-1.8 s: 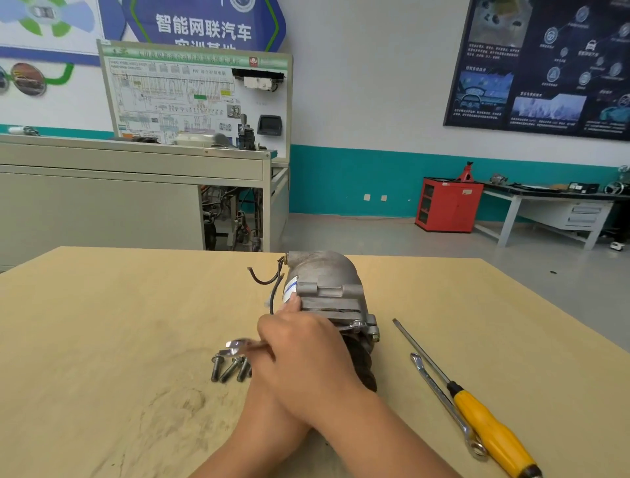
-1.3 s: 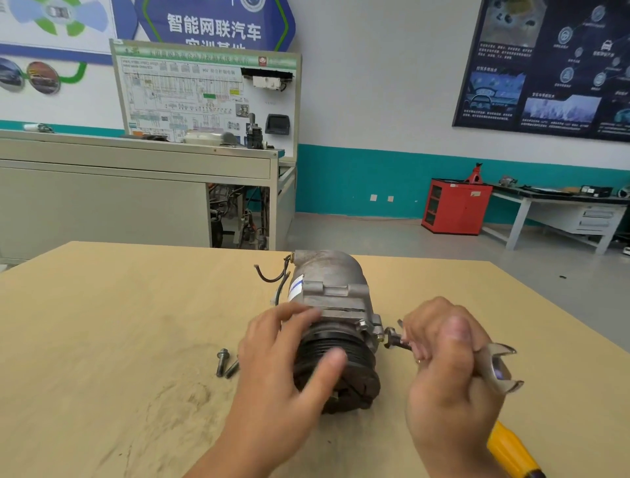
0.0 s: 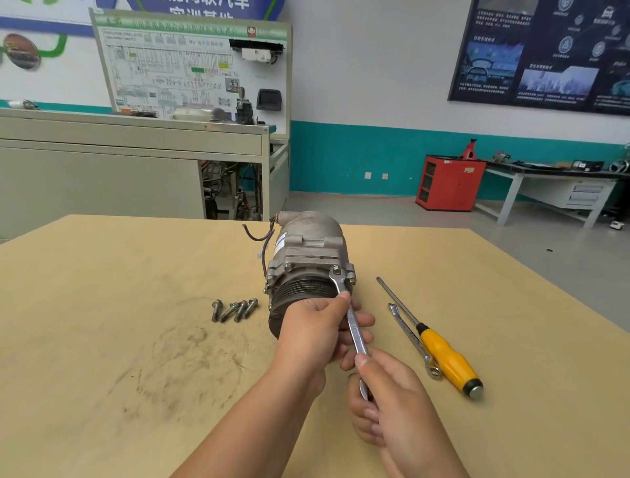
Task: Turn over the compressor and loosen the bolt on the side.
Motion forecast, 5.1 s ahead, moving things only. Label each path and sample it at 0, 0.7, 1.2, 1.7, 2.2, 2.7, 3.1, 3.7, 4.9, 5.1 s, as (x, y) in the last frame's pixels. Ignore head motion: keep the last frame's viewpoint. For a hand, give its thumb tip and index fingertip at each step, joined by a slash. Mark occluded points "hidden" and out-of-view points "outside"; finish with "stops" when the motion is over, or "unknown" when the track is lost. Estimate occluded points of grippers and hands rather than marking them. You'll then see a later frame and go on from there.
silver combination wrench: (353, 331) (368, 323) (369, 323) (346, 322) (363, 328) (363, 322) (362, 319) (364, 319) (340, 327) (339, 328)
left hand: (347, 291)/(362, 307) (352, 287)/(374, 303) (362, 283)/(381, 305) (344, 283)/(363, 303) (361, 290)/(377, 313) (360, 285)/(375, 309) (359, 285)/(373, 309) (361, 285)/(376, 310) (340, 286)/(377, 312) (337, 291)/(366, 310)
right hand: (353, 354)/(341, 375) (370, 340)/(352, 360) (371, 330)/(353, 347) (342, 341)/(321, 329) (362, 347)/(340, 333) (366, 337)/(342, 322) (365, 338)/(347, 323) (368, 336)/(346, 325) (326, 349)/(322, 355) (323, 355)/(327, 359)

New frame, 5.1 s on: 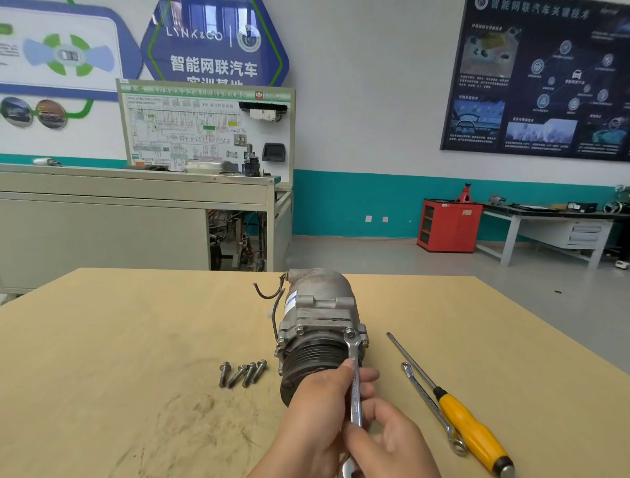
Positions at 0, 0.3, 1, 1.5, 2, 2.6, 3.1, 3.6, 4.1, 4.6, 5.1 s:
silver combination wrench: (355, 400) (361, 396) (369, 402) (382, 405) (381, 397) (386, 391) (392, 392) (393, 393) (375, 394) (361, 401) (365, 404)
left hand: (352, 357)/(384, 380) (356, 360)/(382, 381) (354, 359)/(383, 385) (375, 367)/(398, 390) (374, 361)/(396, 382) (381, 360)/(404, 380) (379, 359)/(403, 376) (375, 354)/(405, 375) (371, 353)/(397, 380) (355, 363)/(384, 388) (357, 362)/(377, 401)
right hand: (340, 430)/(345, 436) (347, 422)/(344, 423) (358, 425)/(367, 470) (376, 418)/(384, 463) (377, 404)/(387, 450) (386, 402)/(395, 443) (395, 395)/(375, 414) (395, 397)/(391, 409) (367, 401)/(361, 418) (355, 404)/(334, 421) (360, 416)/(353, 436)

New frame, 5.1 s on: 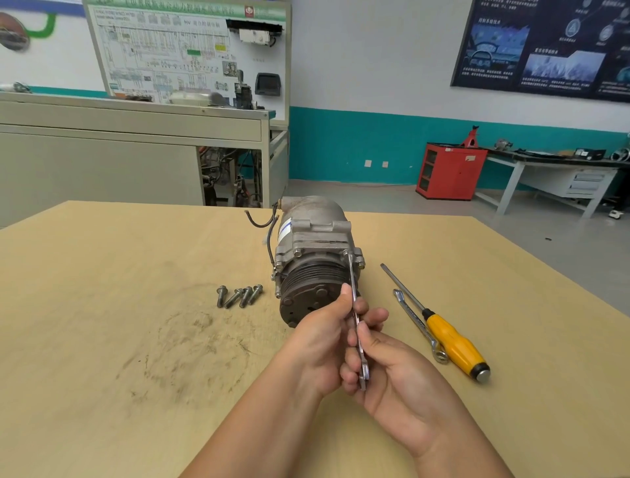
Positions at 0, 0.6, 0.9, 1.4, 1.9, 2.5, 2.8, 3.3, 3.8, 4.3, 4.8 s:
silver combination wrench: (356, 315) (374, 310) (372, 311) (357, 315) (363, 314) (370, 318) (374, 315) (381, 309) (384, 304) (392, 291) (391, 298)
left hand: (351, 281)/(368, 312) (365, 279)/(385, 297) (364, 274)/(393, 295) (354, 288)/(376, 299) (355, 279)/(382, 295) (361, 287)/(386, 300) (365, 284)/(388, 298) (370, 281)/(392, 292) (370, 280)/(393, 289) (373, 271)/(395, 276) (376, 269)/(395, 281)
right hand: (351, 324)/(343, 341) (373, 307)/(359, 324) (367, 309)/(364, 326) (344, 323)/(342, 340) (352, 319)/(349, 336) (369, 323)/(343, 334) (373, 319)/(348, 326) (382, 309)/(358, 322) (385, 306)/(361, 318) (398, 290)/(366, 302) (380, 292)/(376, 291)

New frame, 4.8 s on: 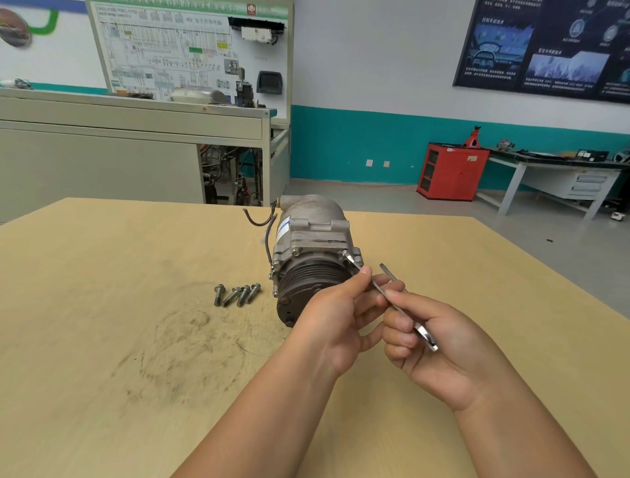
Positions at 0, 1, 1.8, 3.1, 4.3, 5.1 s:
silver combination wrench: (389, 299) (360, 315) (375, 309) (365, 314) (365, 313) (418, 318)
left hand: (375, 269)/(393, 282) (354, 279)/(375, 295) (366, 267)/(394, 285) (354, 281)/(377, 291) (354, 277)/(380, 287) (342, 259)/(333, 253)
right hand: (377, 293)/(374, 292) (354, 318)/(352, 338) (365, 300)/(366, 315) (352, 308)/(347, 322) (355, 301)/(345, 318) (410, 313)/(403, 323)

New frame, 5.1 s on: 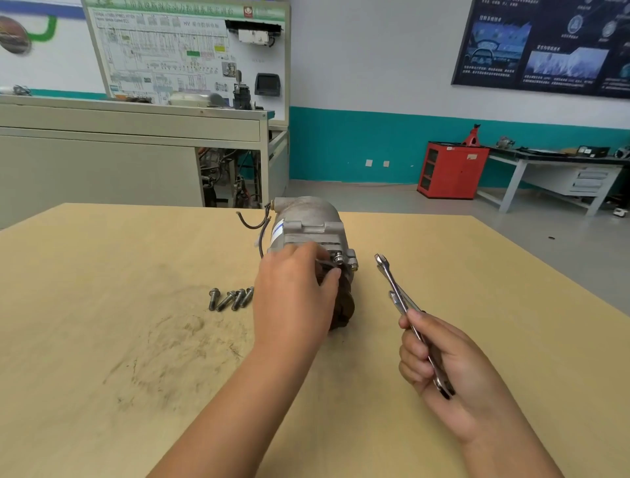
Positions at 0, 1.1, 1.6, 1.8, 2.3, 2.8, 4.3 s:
silver combination wrench: (411, 321) (387, 331) (382, 336) (381, 340) (291, 325) (279, 319) (275, 317)
short steel bolt: (337, 259) (237, 318) (219, 332) (215, 334) hidden hidden hidden
left hand: (334, 262)/(326, 256) (240, 315)/(229, 322) (229, 324)/(209, 328) (231, 324)/(205, 318) (280, 276)/(287, 305) (288, 283)/(268, 313) (287, 288)/(292, 309)
right hand: (404, 316)/(397, 327) (378, 325)/(372, 338) (375, 330)/(370, 344) (374, 332)/(369, 347) (282, 314)/(277, 327) (271, 308)/(265, 324) (272, 307)/(259, 321)

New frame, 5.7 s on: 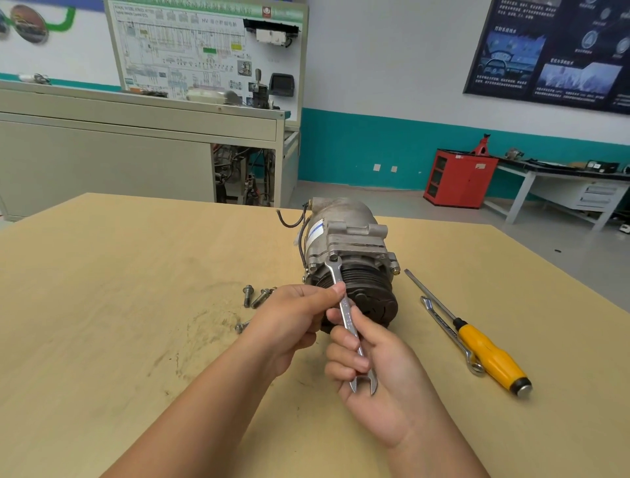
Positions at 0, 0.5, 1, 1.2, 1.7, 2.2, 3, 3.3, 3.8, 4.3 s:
silver combination wrench: (348, 320) (347, 313) (333, 315) (337, 319) (350, 317) (354, 312) (338, 313) (334, 315) (353, 317) (360, 313)
left hand: (348, 283)/(348, 313) (354, 279)/(341, 305) (337, 287)/(348, 307) (342, 285)/(347, 309) (344, 280)/(348, 302) (348, 277)/(345, 312) (335, 280)/(354, 301) (337, 284)/(352, 304) (351, 282)/(353, 307) (351, 278)/(343, 309)
right hand: (346, 303)/(325, 316) (335, 290)/(328, 302) (329, 306)/(311, 310) (329, 311)/(316, 319) (339, 313)/(332, 316) (352, 304)/(336, 305) (331, 298)/(308, 302) (329, 305)/(310, 314) (339, 306)/(333, 316) (355, 297)/(344, 310)

